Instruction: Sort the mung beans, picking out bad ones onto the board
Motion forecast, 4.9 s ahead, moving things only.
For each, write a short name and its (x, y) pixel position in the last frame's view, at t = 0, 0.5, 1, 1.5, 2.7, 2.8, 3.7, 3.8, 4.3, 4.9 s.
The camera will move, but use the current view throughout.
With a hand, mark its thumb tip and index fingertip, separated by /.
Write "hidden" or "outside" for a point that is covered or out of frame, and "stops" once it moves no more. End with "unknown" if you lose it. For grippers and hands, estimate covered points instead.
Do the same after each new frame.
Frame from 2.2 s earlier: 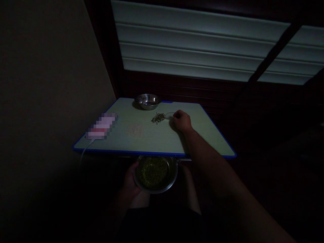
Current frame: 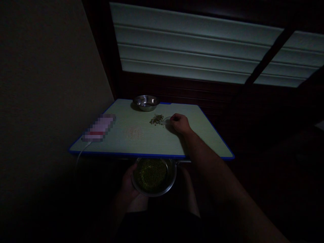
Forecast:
clear plastic scraper: (168, 121) (167, 120) (161, 115) hidden (168, 117) (169, 117) (166, 121) stops
left hand: (139, 165)/(142, 162) (138, 165)/(142, 161) (138, 164)/(143, 163) (132, 165)/(138, 163) (139, 165)/(143, 162) stops
right hand: (172, 121)/(170, 121) (171, 122)/(169, 121) (166, 117)/(165, 115) (134, 122)/(121, 114) (173, 118)/(173, 117) (173, 118)/(173, 119) (170, 121)/(169, 121) stops

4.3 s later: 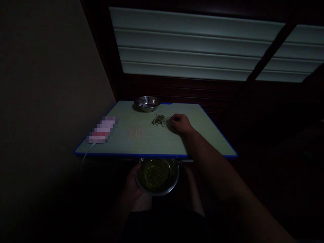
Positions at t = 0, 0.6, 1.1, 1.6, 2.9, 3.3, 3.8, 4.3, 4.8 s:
clear plastic scraper: (168, 122) (166, 122) (167, 122) (167, 122) (167, 122) (165, 123) (161, 126) (158, 127) (153, 130)
right hand: (171, 120)/(170, 121) (170, 121)/(169, 121) (170, 121)/(169, 122) (171, 122)/(170, 123) (171, 122)/(171, 123) (168, 122)/(169, 123) (165, 126)/(166, 126) (163, 127)/(163, 127) (157, 129)/(157, 130)

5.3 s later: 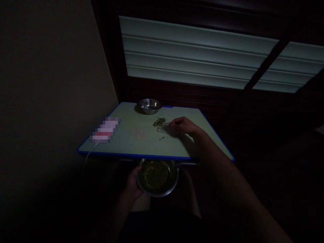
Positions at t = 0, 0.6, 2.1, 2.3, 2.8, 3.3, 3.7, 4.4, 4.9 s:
clear plastic scraper: (166, 126) (161, 135) (163, 129) (168, 118) (169, 122) (167, 123) stops
right hand: (170, 127)/(169, 128) (166, 136)/(165, 133) (164, 130)/(167, 128) (171, 123)/(172, 118) (172, 125)/(171, 124) (171, 125)/(169, 125) stops

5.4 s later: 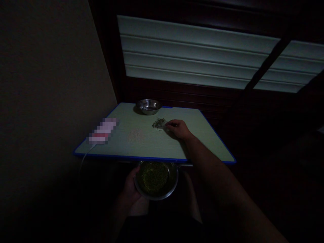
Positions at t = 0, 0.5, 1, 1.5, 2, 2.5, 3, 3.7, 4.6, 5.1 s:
clear plastic scraper: (163, 125) (162, 125) (161, 125) (162, 125) (162, 126) (161, 127) (160, 129) (159, 129) (157, 136) (156, 144)
right hand: (167, 126)/(165, 126) (167, 126)/(165, 126) (167, 126)/(164, 126) (167, 126)/(165, 126) (167, 126)/(165, 126) (167, 127)/(165, 128) (165, 131)/(165, 130) (164, 128)/(162, 124) (162, 136)/(161, 132) (161, 144)/(161, 140)

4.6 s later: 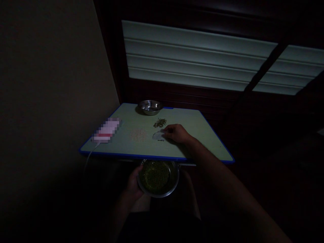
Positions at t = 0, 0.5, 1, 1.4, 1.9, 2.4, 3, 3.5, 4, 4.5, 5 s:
clear plastic scraper: (159, 136) (158, 143) (157, 149) (156, 150) (156, 150) (161, 137) (173, 121) (170, 122) (168, 124) (166, 126) (172, 122)
right hand: (163, 136)/(163, 132) (163, 143)/(162, 139) (161, 150)/(161, 145) (161, 151)/(162, 147) (162, 151)/(162, 147) (166, 138)/(167, 133) (177, 122)/(176, 122) (174, 124)/(172, 121) (173, 126)/(170, 124) (171, 127)/(168, 127) (176, 125)/(175, 124)

